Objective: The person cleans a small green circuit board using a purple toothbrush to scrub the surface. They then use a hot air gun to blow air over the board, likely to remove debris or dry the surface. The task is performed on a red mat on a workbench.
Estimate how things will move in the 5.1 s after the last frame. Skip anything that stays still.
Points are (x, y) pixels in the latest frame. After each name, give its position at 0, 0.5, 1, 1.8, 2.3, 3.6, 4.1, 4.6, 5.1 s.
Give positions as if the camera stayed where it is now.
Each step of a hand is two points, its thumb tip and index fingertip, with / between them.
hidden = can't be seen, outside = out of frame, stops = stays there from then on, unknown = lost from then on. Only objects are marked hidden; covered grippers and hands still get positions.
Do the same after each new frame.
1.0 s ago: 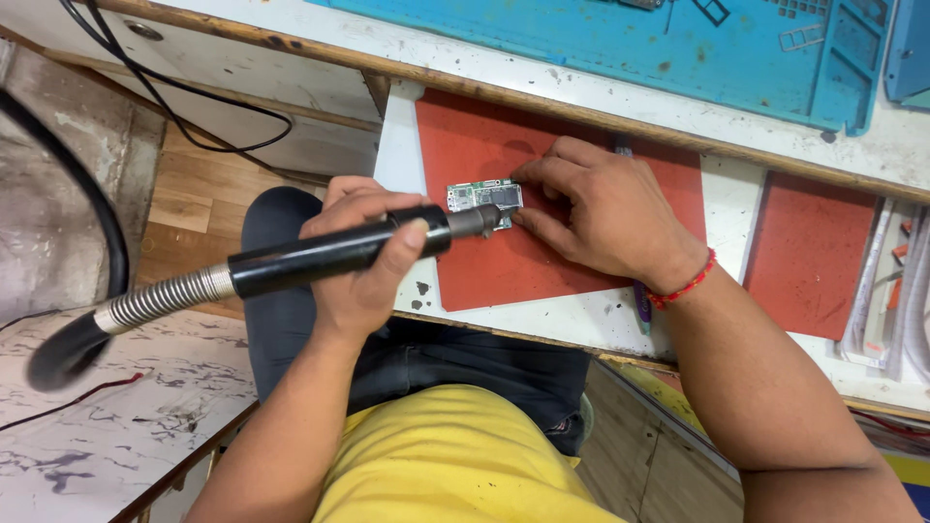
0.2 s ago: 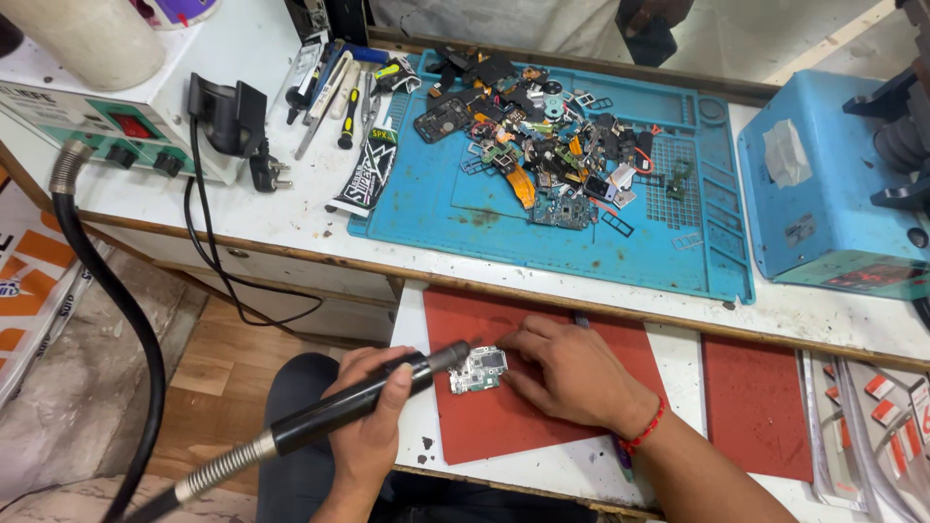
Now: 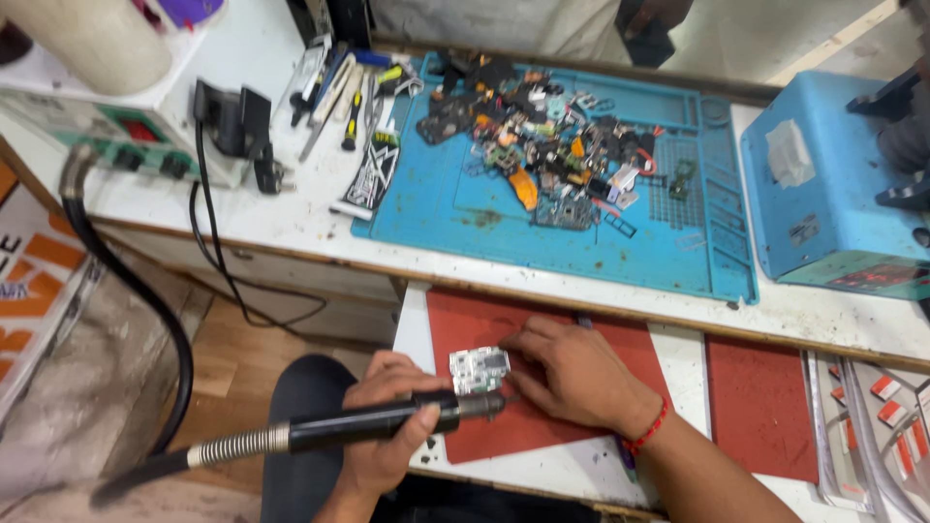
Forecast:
black hot air gun: (363, 424) (350, 433) (349, 415) (354, 410) (353, 415) (347, 401) (348, 408) (337, 400) (340, 407)
left hand: (436, 411)/(440, 387) (418, 414)/(423, 388) (420, 398)/(417, 378) (425, 382)/(415, 362) (425, 388)/(418, 367) (416, 374)/(407, 362) (419, 385)/(414, 367) (399, 369)/(397, 355) (406, 379)/(402, 363)

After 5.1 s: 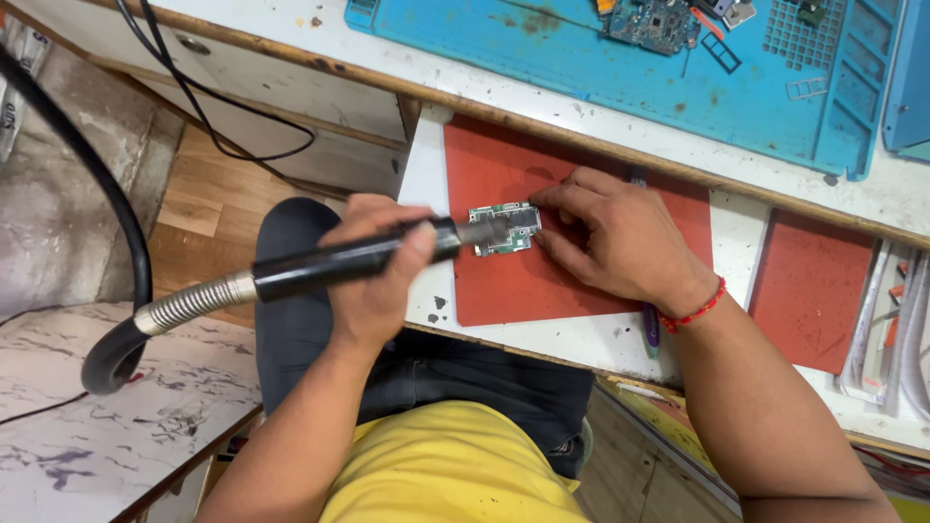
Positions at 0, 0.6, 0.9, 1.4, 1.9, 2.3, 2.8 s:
black hot air gun: (346, 261) (352, 276) (341, 264) (341, 255) (336, 246) (365, 276) (358, 271)
left hand: (429, 236)/(423, 217) (443, 249)/(431, 221) (428, 232)/(413, 211) (423, 220)/(410, 200) (413, 208)/(406, 195) (456, 267)/(449, 237) (449, 257)/(442, 229)

